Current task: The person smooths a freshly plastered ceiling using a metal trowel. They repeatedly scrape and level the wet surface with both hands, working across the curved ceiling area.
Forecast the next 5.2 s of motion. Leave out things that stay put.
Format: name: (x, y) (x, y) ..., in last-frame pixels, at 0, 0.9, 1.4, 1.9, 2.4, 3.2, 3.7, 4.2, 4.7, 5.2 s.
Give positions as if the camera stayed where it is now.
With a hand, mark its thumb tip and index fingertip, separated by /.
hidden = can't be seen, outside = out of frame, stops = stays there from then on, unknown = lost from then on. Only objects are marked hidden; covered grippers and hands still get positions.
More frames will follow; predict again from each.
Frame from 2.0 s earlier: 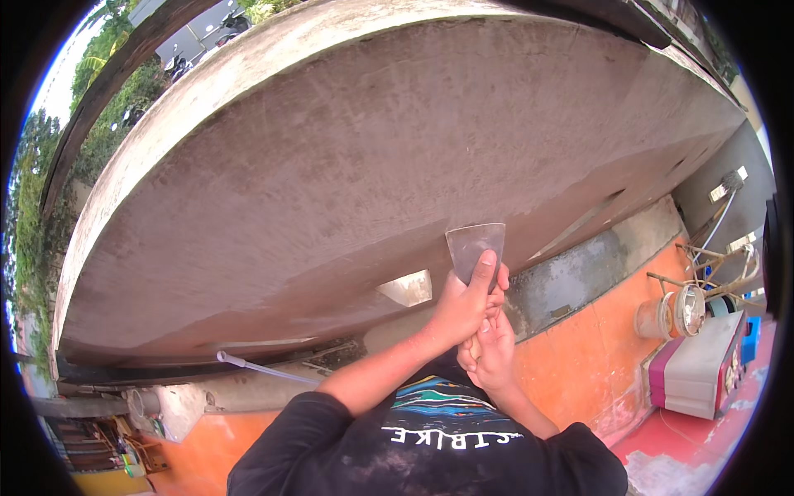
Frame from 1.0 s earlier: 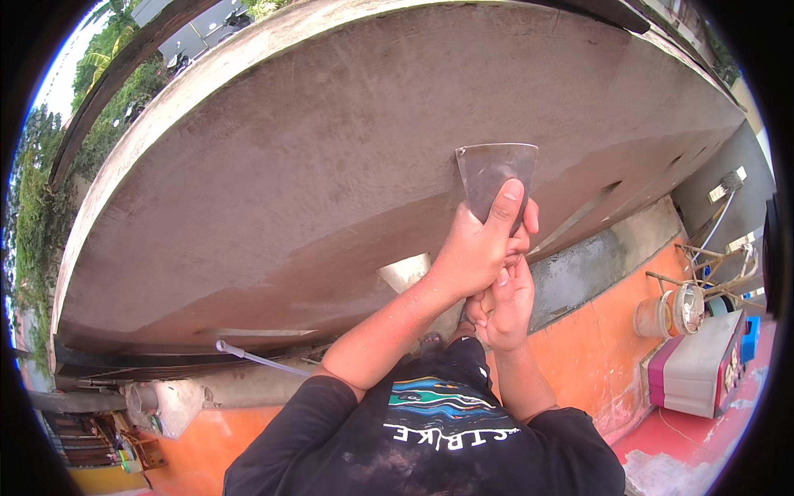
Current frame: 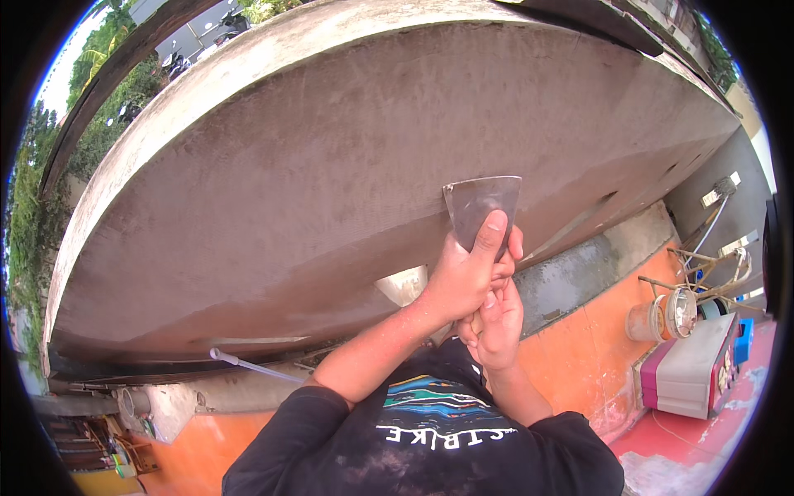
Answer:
metal scraper with wooden handle: (483, 229) (480, 255) (485, 244) (483, 255) (486, 256) (485, 258) (493, 240) (494, 272) (482, 259) (482, 254)
left hand: (497, 211)/(510, 255) (494, 234)/(509, 273) (504, 217)/(509, 263) (509, 242)/(507, 273) (518, 241)/(513, 275) (513, 249)/(509, 279) (525, 231)/(521, 265) (484, 272)/(506, 277) (478, 265)/(491, 274) (473, 262)/(487, 268)
right hand: (487, 292)/(482, 276) (489, 311)/(483, 302) (489, 294)/(477, 286) (493, 309)/(483, 299) (498, 313)/(488, 296) (496, 312)/(486, 304) (498, 294)/(489, 284) (509, 311)/(497, 288) (489, 304)/(486, 299) (494, 301)/(485, 300)

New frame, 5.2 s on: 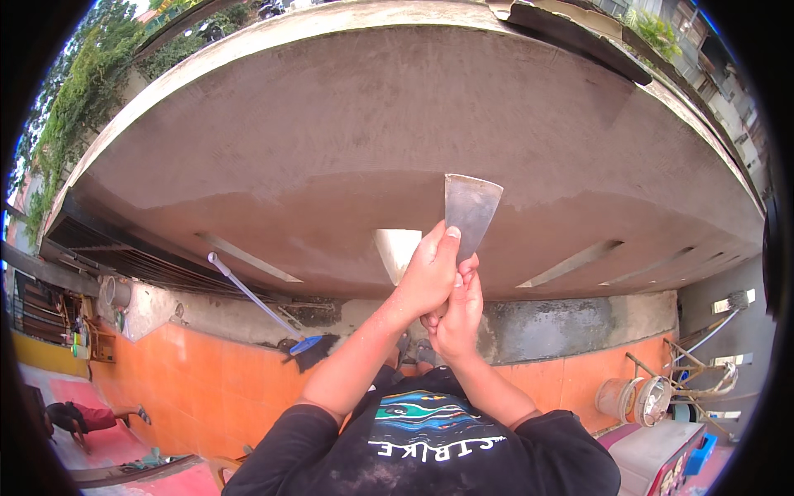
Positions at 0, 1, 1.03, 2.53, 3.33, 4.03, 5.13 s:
metal scraper with wooden handle: (466, 228) (462, 239) (462, 240) (468, 235) (459, 233) (457, 232) (475, 187)
left hand: (456, 230)/(467, 242) (453, 238)/(464, 254) (453, 239)/(464, 254) (462, 236)/(475, 248) (453, 235)/(468, 242) (447, 241)/(455, 240) (458, 209)/(468, 199)
right hand: (463, 272)/(456, 270) (460, 278)/(455, 278) (459, 279)/(454, 278) (467, 280)/(461, 277) (510, 258)/(476, 253) (458, 218)/(436, 233) (476, 178)/(449, 195)

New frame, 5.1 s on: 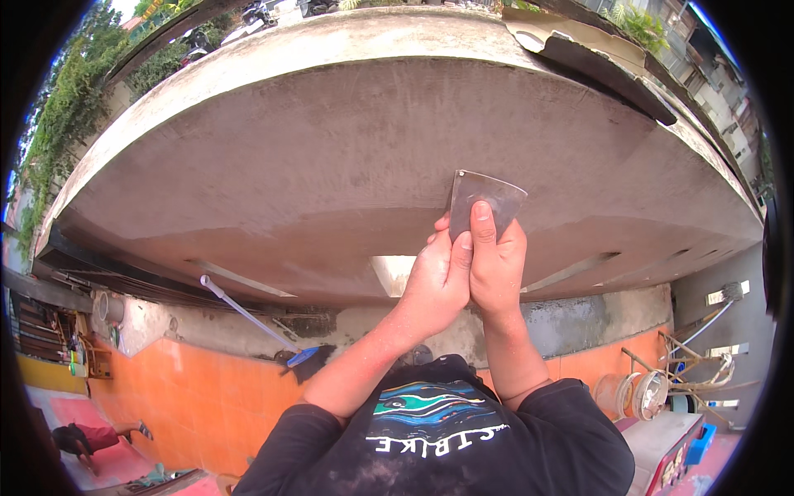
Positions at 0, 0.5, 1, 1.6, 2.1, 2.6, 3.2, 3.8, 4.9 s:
metal scraper with wooden handle: (480, 221) (461, 258) (485, 237) (467, 247) (461, 257) (485, 276) (466, 293) (458, 315) (474, 272)
left hand: (464, 246)/(471, 230) (451, 269)/(459, 262) (470, 253)/(481, 244) (457, 254)/(464, 246) (453, 271)/(457, 261) (476, 279)/(485, 288) (457, 272)/(456, 263) (429, 277)/(435, 280) (478, 275)/(492, 297)
right hand: (483, 214)/(453, 230) (463, 241)/(443, 256) (486, 221)/(457, 237) (459, 223)/(441, 243) (452, 240)/(440, 259) (508, 274)/(472, 264) (453, 343)/(445, 348) (466, 355)/(453, 359) (464, 309)/(459, 311)

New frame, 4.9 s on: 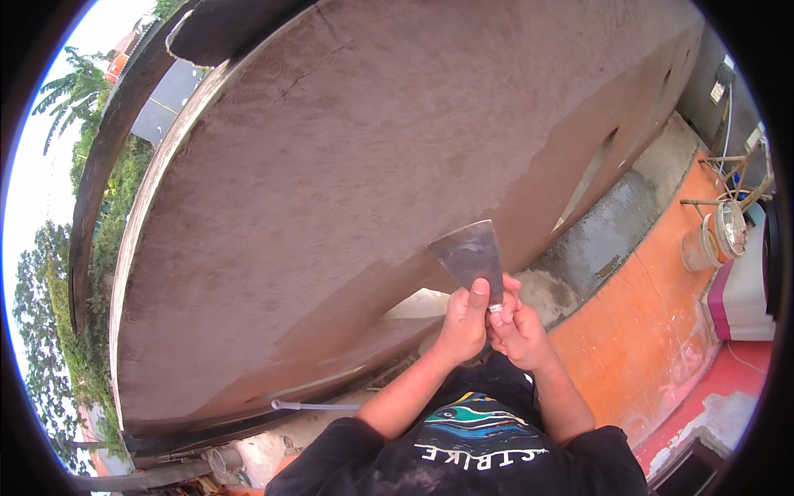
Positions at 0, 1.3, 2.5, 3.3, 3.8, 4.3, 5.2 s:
metal scraper with wooden handle: (479, 273) (476, 264) (478, 249) (477, 268) (473, 231) (479, 261) (486, 260)
left hand: (479, 279)/(514, 286) (479, 276)/(513, 288) (476, 271)/(508, 288) (474, 269)/(503, 291) (470, 256)/(504, 278) (475, 267)/(509, 289) (479, 269)/(513, 285)
right hand: (494, 314)/(492, 317) (491, 307)/(488, 318) (493, 299)/(491, 312) (489, 298)/(479, 310) (491, 291)/(476, 307) (494, 302)/(496, 319) (502, 295)/(502, 309)

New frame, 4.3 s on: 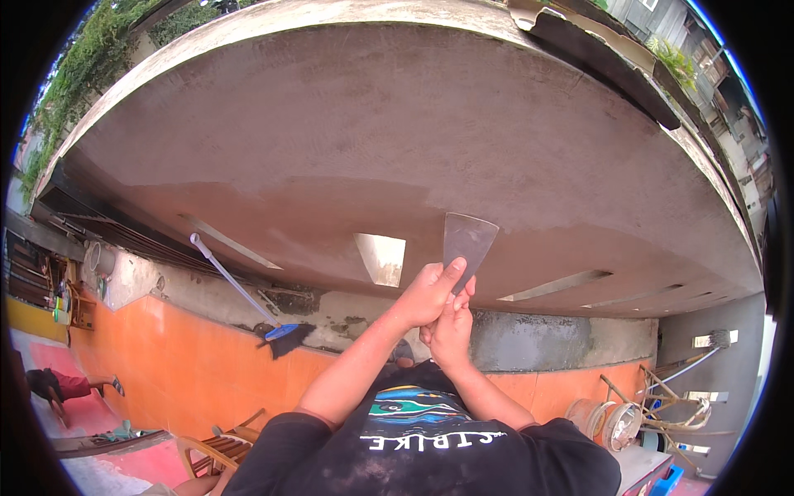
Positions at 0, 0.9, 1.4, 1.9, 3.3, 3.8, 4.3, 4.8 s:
metal scraper with wooden handle: (464, 257) (466, 261) (464, 260) (465, 258) (473, 225) (470, 260) (471, 244) (483, 213)
left hand: (465, 255)/(467, 292) (463, 260)/(467, 293) (462, 262)/(465, 295) (460, 253)/(473, 268) (461, 221)/(483, 244) (467, 223)/(487, 253) stops
right hand: (448, 292)/(437, 306) (453, 295)/(442, 305) (450, 296)/(439, 305) (454, 290)/(439, 301) (467, 271)/(450, 283) (459, 273)/(451, 285) (461, 273)/(446, 283) (461, 282)/(450, 289)

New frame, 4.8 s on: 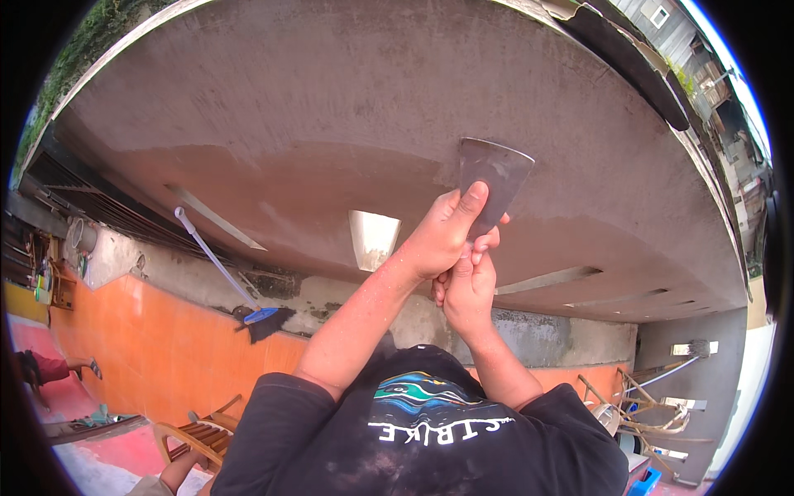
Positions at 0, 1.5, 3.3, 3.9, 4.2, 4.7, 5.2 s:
metal scraper with wooden handle: (486, 196) (488, 273) (469, 304) (452, 284) (456, 271) (459, 260) (457, 256)
left hand: (471, 207)/(488, 242) (453, 282)/(471, 248) (430, 321)/(453, 295) (439, 294)/(450, 301) (444, 279)/(452, 288) (453, 252)/(440, 269) (452, 248)/(438, 267)
right hand: (459, 264)/(446, 272) (475, 302)/(450, 306) (451, 335)/(432, 334) (446, 312)/(428, 316) (451, 299)/(430, 305) (451, 285)/(431, 283) (449, 281)/(428, 279)

